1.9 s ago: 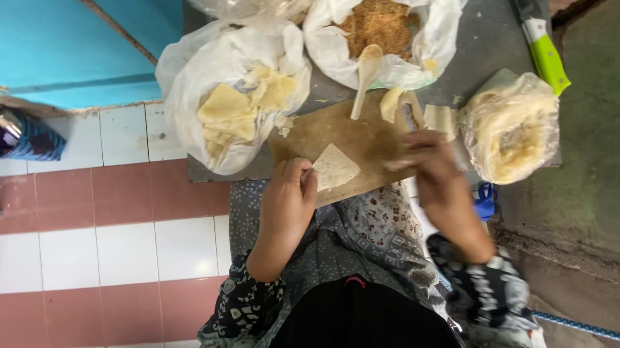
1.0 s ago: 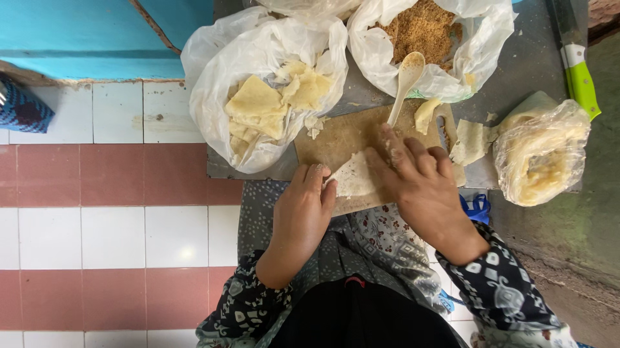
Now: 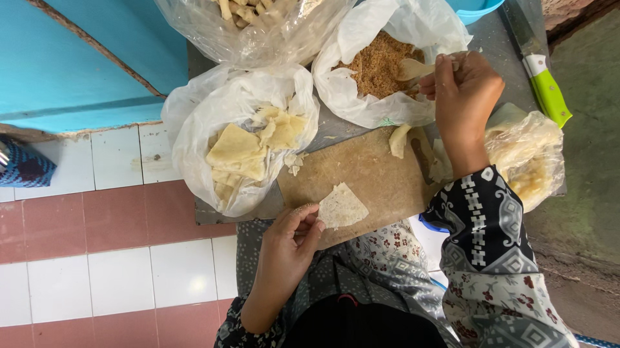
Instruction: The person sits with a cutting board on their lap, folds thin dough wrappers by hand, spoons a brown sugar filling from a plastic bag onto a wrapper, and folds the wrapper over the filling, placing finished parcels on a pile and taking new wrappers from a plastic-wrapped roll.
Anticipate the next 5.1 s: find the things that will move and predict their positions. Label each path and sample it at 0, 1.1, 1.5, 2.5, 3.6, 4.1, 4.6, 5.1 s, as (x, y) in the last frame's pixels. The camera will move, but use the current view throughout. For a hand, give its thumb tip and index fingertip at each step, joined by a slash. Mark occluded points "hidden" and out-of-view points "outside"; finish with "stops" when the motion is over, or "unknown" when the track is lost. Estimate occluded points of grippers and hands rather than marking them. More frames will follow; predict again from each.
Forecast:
cream plastic spoon: (421, 70) (362, 207) (370, 191) (381, 79) stops
thin dough wrapper: (341, 208) (337, 202) (343, 200) (350, 197) (348, 194) (350, 194) (348, 192) (348, 185)
left hand: (321, 224)/(318, 208) (318, 215)/(315, 212) (333, 217)/(334, 211) (347, 214)/(348, 203) (350, 217)/(344, 209) (339, 219)/(348, 209) (342, 215)/(335, 206) (350, 200)/(348, 195)
right hand: (443, 57)/(438, 68) (382, 216)/(384, 214) (380, 225)/(377, 211) (370, 198)/(380, 191) (365, 222)/(360, 207) (361, 213)/(365, 204) (359, 209)/(363, 201) (354, 207)/(354, 196)

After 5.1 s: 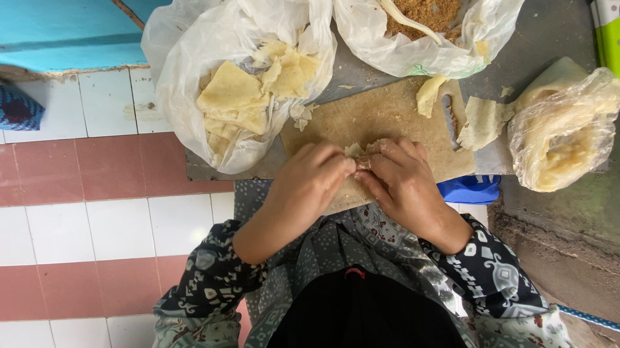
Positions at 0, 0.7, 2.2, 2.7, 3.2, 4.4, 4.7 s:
left hand: (355, 169)/(354, 163) (348, 175)/(348, 145) (344, 167)/(343, 145) (342, 160)/(361, 139) (292, 120)/(269, 82) (187, 163)/(172, 147) (208, 124)/(203, 112)
right hand: (359, 178)/(360, 165) (359, 174)/(363, 159) (358, 164)/(362, 142) (363, 162)/(372, 134) (363, 158)/(363, 125) unknown

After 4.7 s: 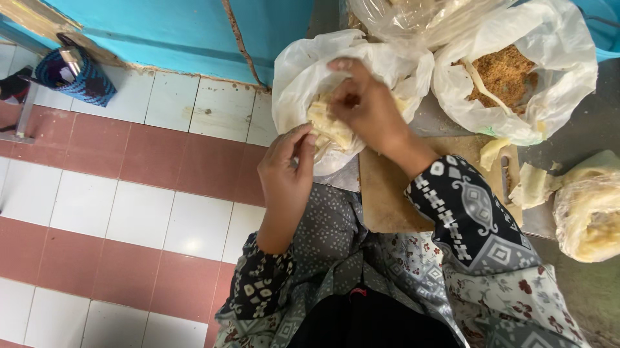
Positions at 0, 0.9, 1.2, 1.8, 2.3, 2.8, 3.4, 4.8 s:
torn dough wrapper: (326, 118) (443, 132) (395, 193) (451, 257) (438, 261) (427, 268) (410, 288) (382, 289)
left hand: (311, 137)/(310, 127) (340, 145)/(335, 122) (379, 194)/(392, 187) (424, 268)/(430, 253) (426, 290)/(438, 271) (434, 298)/(436, 289) (408, 295)/(406, 283) (394, 318)/(399, 320)
right hand: (334, 109)/(333, 64) (457, 136)/(488, 111) (429, 227)/(448, 201) (497, 280)/(531, 258) (445, 307)/(465, 299) (435, 296)/(456, 274) (449, 300)/(461, 271) (414, 295)/(416, 263)

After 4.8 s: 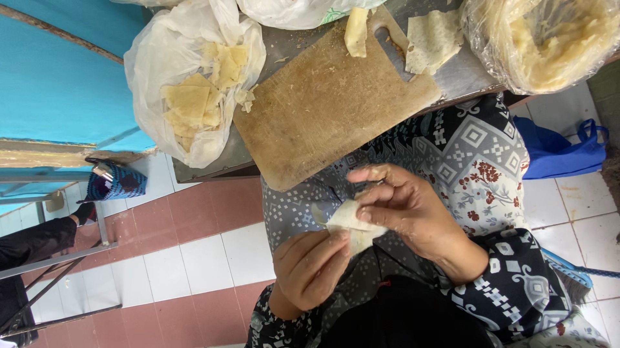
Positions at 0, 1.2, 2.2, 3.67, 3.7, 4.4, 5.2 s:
torn dough wrapper: (351, 224) (329, 87) stops
thin dough wrapper: hidden hidden hidden (182, 29) (180, 29) (302, 53) (258, 60)
yellowish clump of dough wrappers: hidden hidden hidden (215, 23) (214, 23) (321, 57) outside
left hand: (346, 249)/(338, 247) (182, 107)/(177, 103) (253, 111)/(273, 98) (166, 49)/(177, 47) (169, 47)/(178, 45) (301, 77)/(297, 52) (249, 81)/(240, 53)
right hand: (367, 214)/(356, 177) (360, 44)/(349, 22) (318, 80)/(306, 58) outside/(190, 7) (192, 1)/(190, 9) (322, 52)/(311, 44) outside

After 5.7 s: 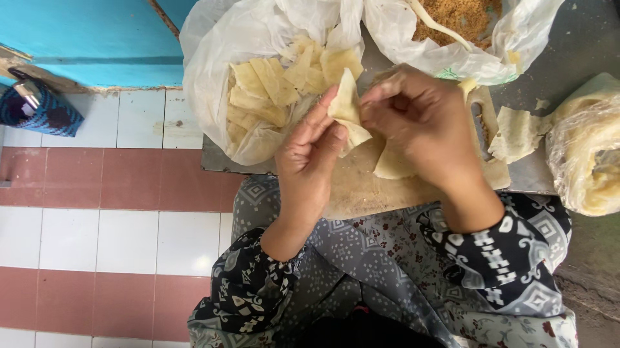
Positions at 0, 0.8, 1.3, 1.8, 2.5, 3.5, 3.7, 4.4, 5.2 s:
torn dough wrapper: (391, 162) (391, 162) (391, 162) (392, 171) (568, 130) (501, 150) (469, 145) (415, 159) (379, 173)
thin dough wrapper: (347, 108) (458, 113) (368, 143) (382, 152) (419, 168) (431, 176) (433, 177) hidden hidden
left hand: (343, 132)/(332, 92) (316, 77)/(316, 59) (360, 130)/(363, 121) (372, 152)/(369, 136) (404, 152)/(415, 122) (501, 146)/(505, 131) (466, 147)/(476, 133) (400, 150)/(408, 101) (355, 164)/(347, 112)
right hand: (364, 109)/(361, 101) (478, 109)/(481, 90) (420, 162)/(408, 144) (409, 156)/(411, 136) (587, 120)/(617, 94) (535, 145)/(530, 139) (526, 143)/(519, 135) (511, 126)/(516, 122) outside/(619, 183)

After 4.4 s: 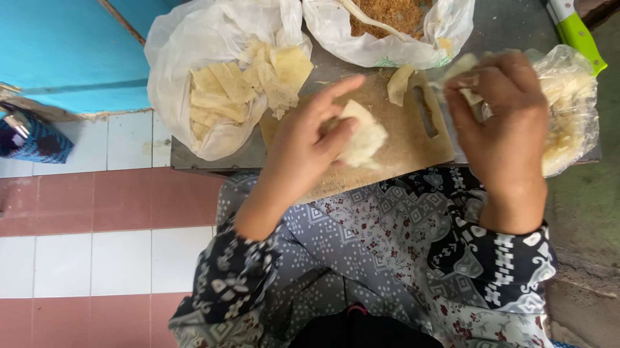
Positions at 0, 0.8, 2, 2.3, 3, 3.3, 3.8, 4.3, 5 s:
cream plastic spoon: (373, 21) (373, 21) (373, 21) (373, 21) (364, 6) outside (424, 4) (409, 90) (344, 150)
torn dough wrapper: (360, 133) (335, 152) (334, 147) (336, 141) (340, 143) (338, 142) (338, 143) (338, 140) (340, 129)
left hand: (345, 126)/(345, 81) (311, 146)/(298, 98) (324, 165)/(318, 145) (323, 167)/(319, 143) (320, 142)/(314, 137) (321, 142)/(311, 128) (312, 147)/(308, 126) (311, 149)/(304, 120) (318, 145)/(304, 113)
right hand: (437, 93)/(440, 89) (557, 145)/(552, 141) (359, 154)/(331, 114) (382, 141)/(337, 106) (388, 12)/(388, 5) outside outside (443, 86)/(437, 98) (366, 184)/(353, 161)

